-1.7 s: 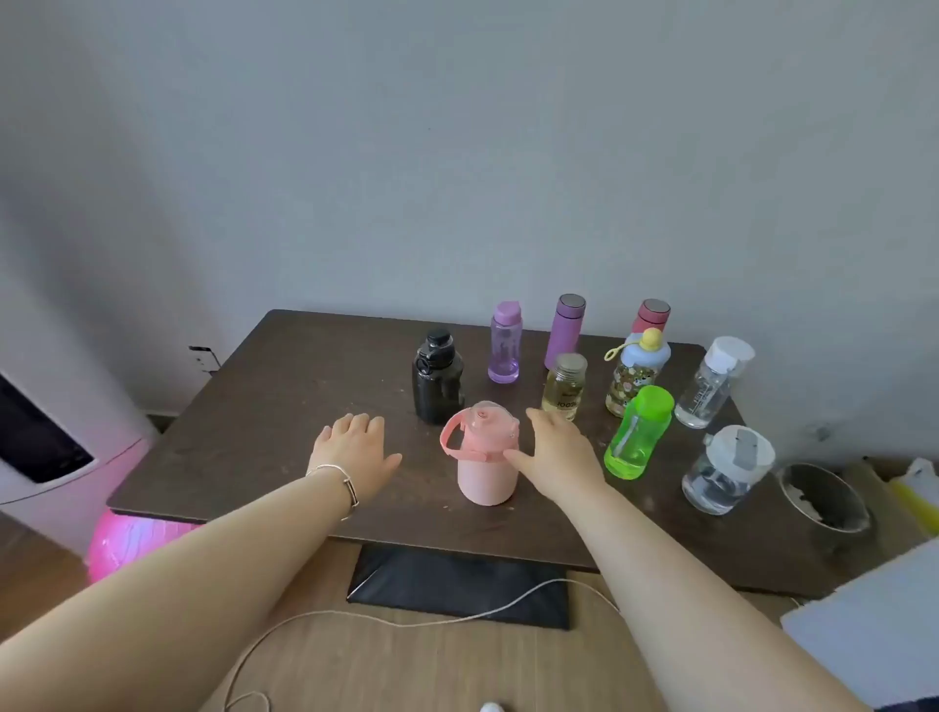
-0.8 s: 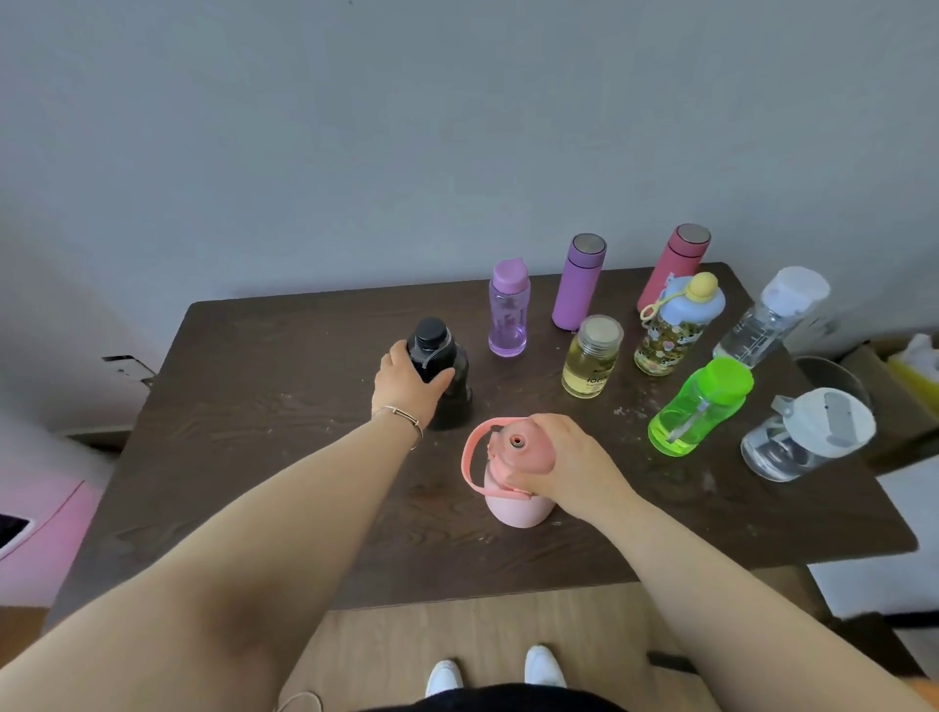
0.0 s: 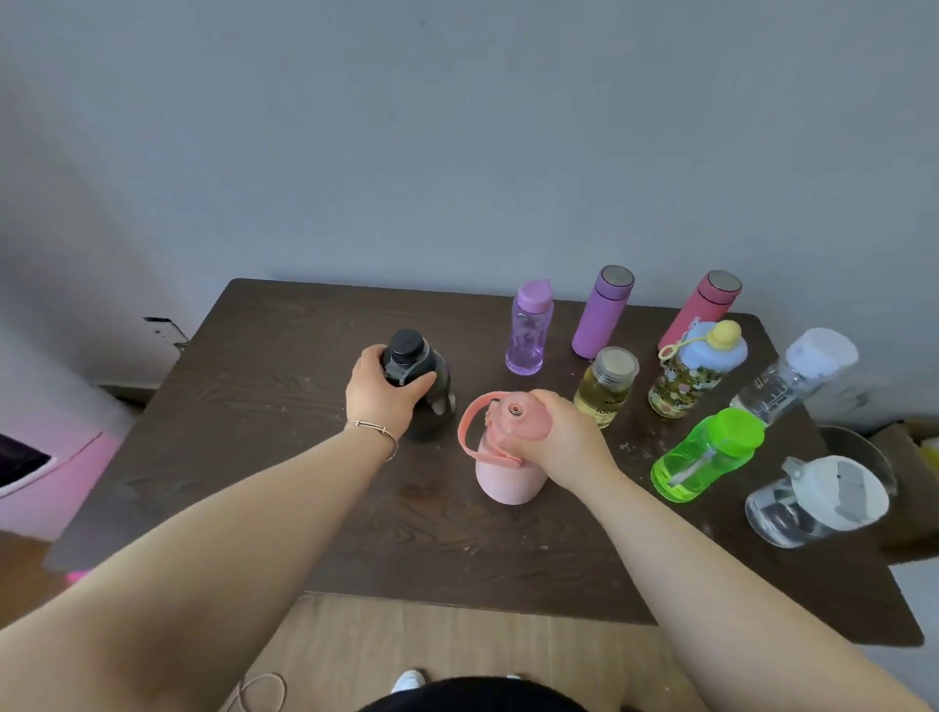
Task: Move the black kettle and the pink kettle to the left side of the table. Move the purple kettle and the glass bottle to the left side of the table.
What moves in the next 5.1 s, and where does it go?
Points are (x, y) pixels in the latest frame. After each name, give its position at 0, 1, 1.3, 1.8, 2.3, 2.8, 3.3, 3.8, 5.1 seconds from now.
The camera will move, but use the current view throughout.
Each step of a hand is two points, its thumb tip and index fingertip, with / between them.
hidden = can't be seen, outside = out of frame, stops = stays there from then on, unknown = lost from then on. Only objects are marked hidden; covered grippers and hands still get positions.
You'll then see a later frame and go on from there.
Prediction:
black kettle bottle: (418, 379) (226, 349) (217, 331) (242, 272) (264, 260) (267, 264) stops
pink kettle with handle: (509, 448) (322, 388) (301, 359) (313, 285) (331, 279) stops
left hand: (430, 374)/(395, 352) (216, 336)/(193, 310) (204, 316)/(185, 292) (235, 261)/(216, 246) (259, 246)/(240, 234) (260, 246)/(242, 234) (260, 251)/(239, 231) (223, 273)/(211, 227) (431, 372)/(420, 315)
right hand: (498, 441)/(516, 411) (288, 367)/(324, 345) (265, 338)/(299, 319) (284, 258)/(311, 250) (305, 254)/(332, 245) (301, 253)/(327, 241) (304, 257)/(340, 239) (291, 275)/(309, 239) (526, 383)/(558, 340)

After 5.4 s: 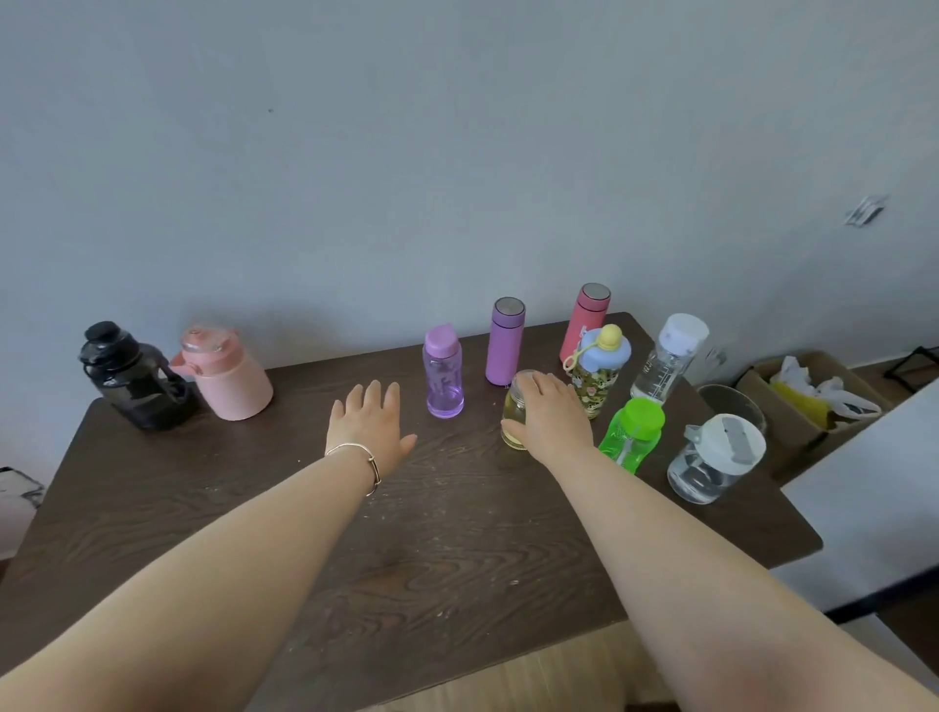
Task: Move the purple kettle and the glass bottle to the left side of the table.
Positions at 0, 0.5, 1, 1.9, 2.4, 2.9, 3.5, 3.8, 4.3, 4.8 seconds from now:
translucent purple bottle: (443, 373) (443, 373) (443, 368) (411, 397) (307, 424) (153, 428) (107, 435) (116, 431) (126, 423) (126, 430)
glass bottle with silver lid: (515, 413) (515, 413) (528, 409) (510, 413) (428, 417) (290, 411) (217, 430) stops
left hand: (414, 431)/(390, 379) (440, 389)/(405, 360) (454, 378)/(428, 358) (427, 404)/(399, 386) (326, 429)/(289, 419) (165, 432)/(130, 418) (113, 442)/(81, 425) (121, 441)/(89, 422) (132, 434)/(98, 416) (117, 458)/(83, 428)
right hand: (505, 420)/(521, 379) (512, 419)/(553, 370) (511, 416)/(545, 393) (494, 423)/(522, 393) (412, 431)/(439, 397) (263, 423)/(300, 393) (184, 444)/(226, 405) (187, 439)/(230, 405) (189, 433)/(230, 396) (204, 434)/(249, 398)

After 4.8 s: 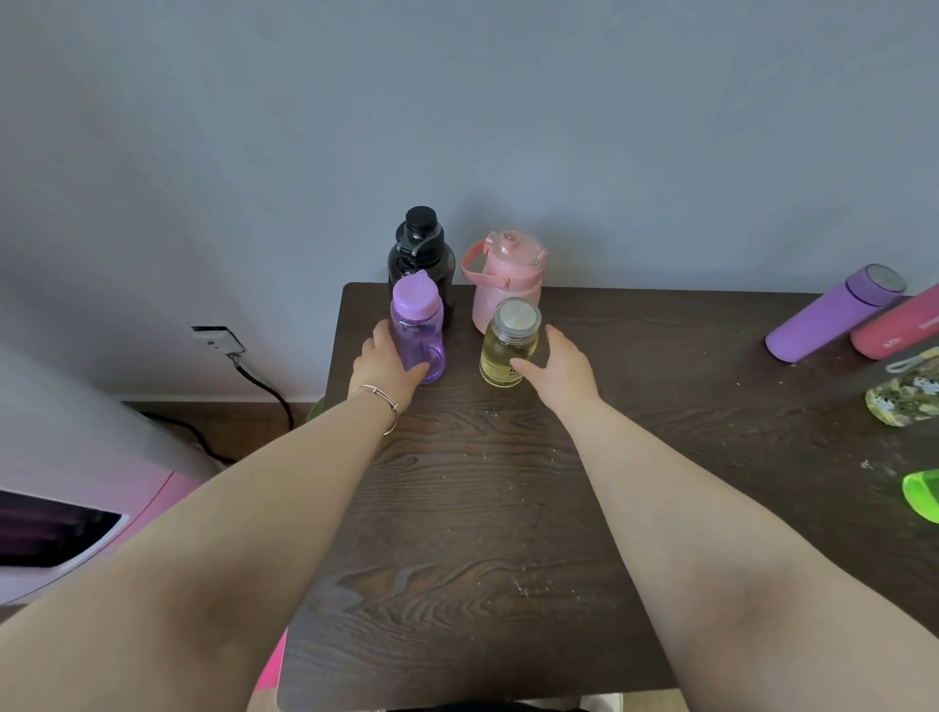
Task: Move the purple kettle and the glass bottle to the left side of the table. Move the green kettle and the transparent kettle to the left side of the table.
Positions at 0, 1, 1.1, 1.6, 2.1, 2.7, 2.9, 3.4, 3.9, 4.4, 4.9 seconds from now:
green plastic bottle: outside outside outside outside outside outside outside outside (822, 459) (599, 449) (458, 439)
wide transparent kettle with white and grey lid: outside outside outside outside outside outside outside outside outside (748, 478) (595, 436)
left hand: (424, 367)/(385, 325) (662, 504)/(662, 429) (712, 514)/(715, 437) outside outside outside outside outside (861, 495)/(822, 458) (631, 481)/(590, 451) (493, 461)/(447, 451)
right hand: (513, 359)/(549, 326) (804, 515)/(836, 458) (855, 536)/(892, 477) outside outside outside outside outside outside (734, 498)/(811, 447) (591, 462)/(629, 394)

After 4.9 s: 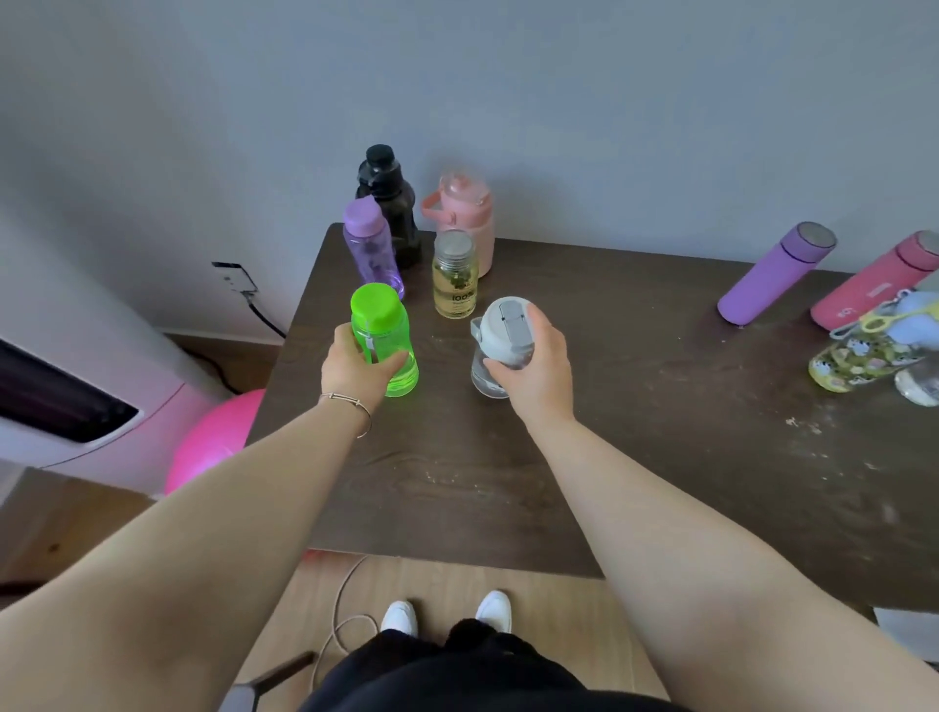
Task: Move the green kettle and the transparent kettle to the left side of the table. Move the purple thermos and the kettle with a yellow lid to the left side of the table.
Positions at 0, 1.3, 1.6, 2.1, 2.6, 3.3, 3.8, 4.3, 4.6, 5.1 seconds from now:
green plastic bottle: (383, 338) (362, 301) stops
wide transparent kettle with white and grey lid: (500, 345) (443, 317) stops
left hand: (407, 355)/(369, 343) (374, 321)/(349, 297) (374, 323)/(348, 299) (360, 355)/(337, 308) (414, 421)/(408, 362) (701, 449)/(695, 381) (747, 367)/(752, 307) (782, 307)/(763, 263) (792, 290)/(755, 263) (803, 285)/(777, 269)
right hand: (490, 364)/(528, 306) (424, 336)/(466, 288) (423, 336)/(464, 287) (439, 356)/(488, 300) (514, 406)/(543, 360) (861, 491)/(929, 450) (907, 413)/outside (909, 347)/outside (890, 340)/outside (886, 333)/outside

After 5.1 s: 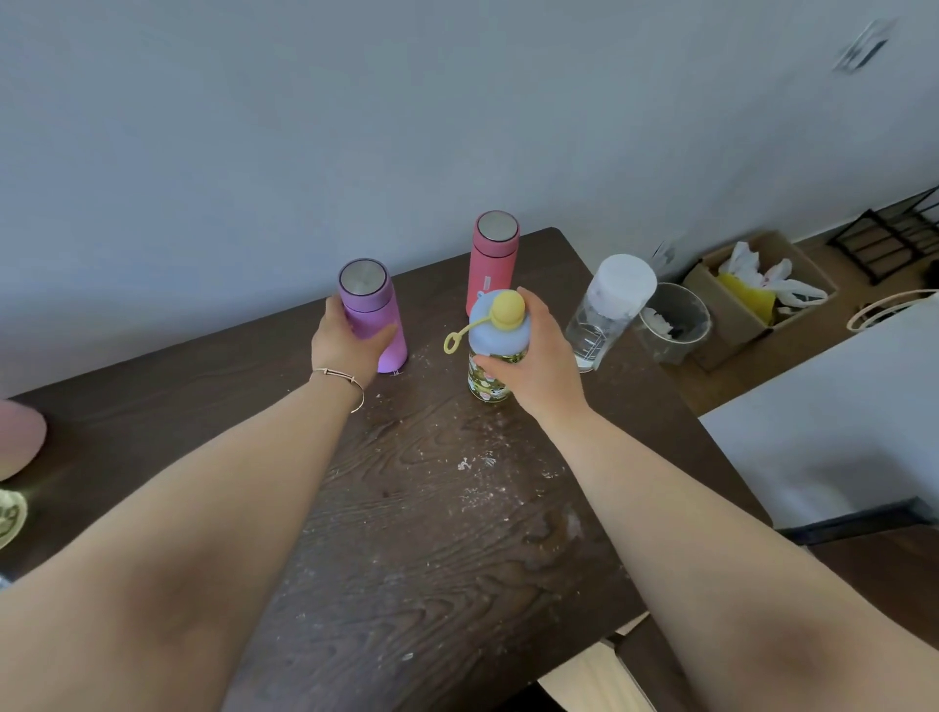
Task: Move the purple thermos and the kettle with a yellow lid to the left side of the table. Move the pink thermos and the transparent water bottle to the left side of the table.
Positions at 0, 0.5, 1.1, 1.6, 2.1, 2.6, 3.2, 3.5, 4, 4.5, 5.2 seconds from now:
purple thermos: (373, 314) (318, 377) (176, 551) outside outside outside outside outside outside stops
cartoon-print bottle with blue top and yellow lid: (497, 346) (455, 381) (378, 514) (224, 665) outside outside outside outside outside stops
left hand: (394, 324)/(363, 315) (339, 396)/(304, 367) (196, 579)/(153, 539) outside outside outside outside outside outside outside outside
right hand: (475, 359)/(513, 295) (420, 400)/(466, 331) (316, 568)/(382, 475) outside/(190, 641) outside outside outside outside outside outside outside/(468, 692)

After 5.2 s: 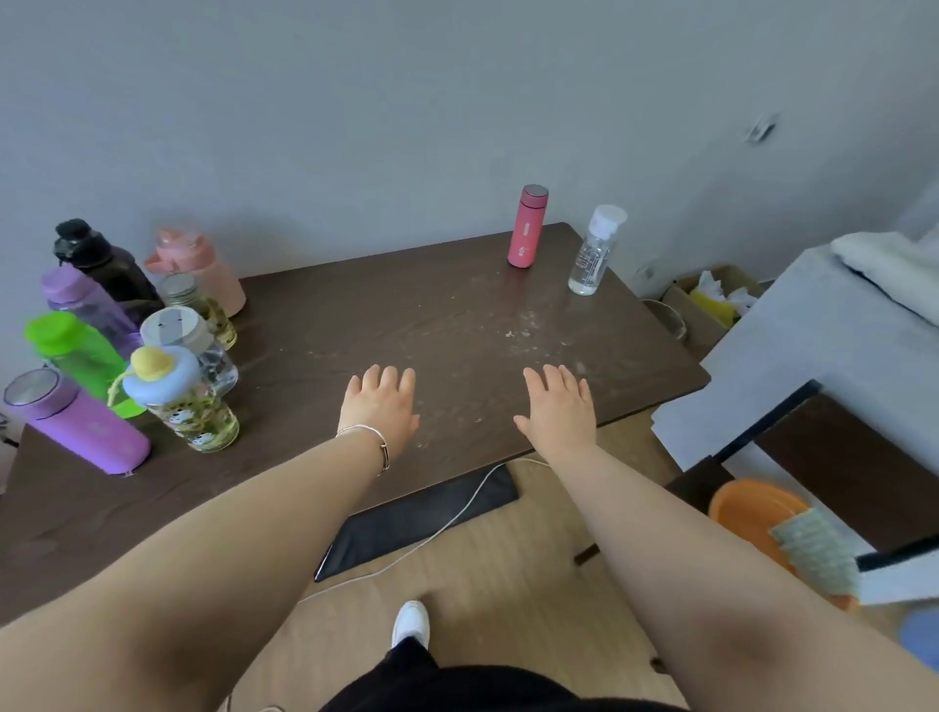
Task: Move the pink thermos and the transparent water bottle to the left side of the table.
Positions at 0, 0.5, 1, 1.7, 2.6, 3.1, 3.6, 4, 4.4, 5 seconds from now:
pink thermos: (527, 226) (527, 226) (527, 226) (529, 221) (512, 229) (464, 275) (392, 368) (270, 443) (134, 489) (45, 508)
slim transparent water bottle with white cap: (596, 250) (596, 250) (596, 250) (595, 253) (589, 255) (557, 288) (499, 341) (410, 388) (284, 421) (192, 458)
left hand: (417, 415)/(404, 376) (460, 309)/(452, 276) (510, 253)/(501, 220) (536, 236)/(515, 226) (525, 242)/(506, 236) (478, 292)/(457, 280) (416, 382)/(384, 378) (301, 454)/(261, 462) (168, 504)/(122, 505) (73, 529)/(27, 524)
right hand: (515, 413)/(531, 366) (577, 319)/(608, 281) (598, 248)/(634, 218) (589, 232)/(621, 215) (581, 232)/(615, 220) (542, 267)/(586, 248) (487, 336)/(527, 301) (389, 396)/(432, 344) (230, 434)/(289, 377) (108, 474)/(174, 418)

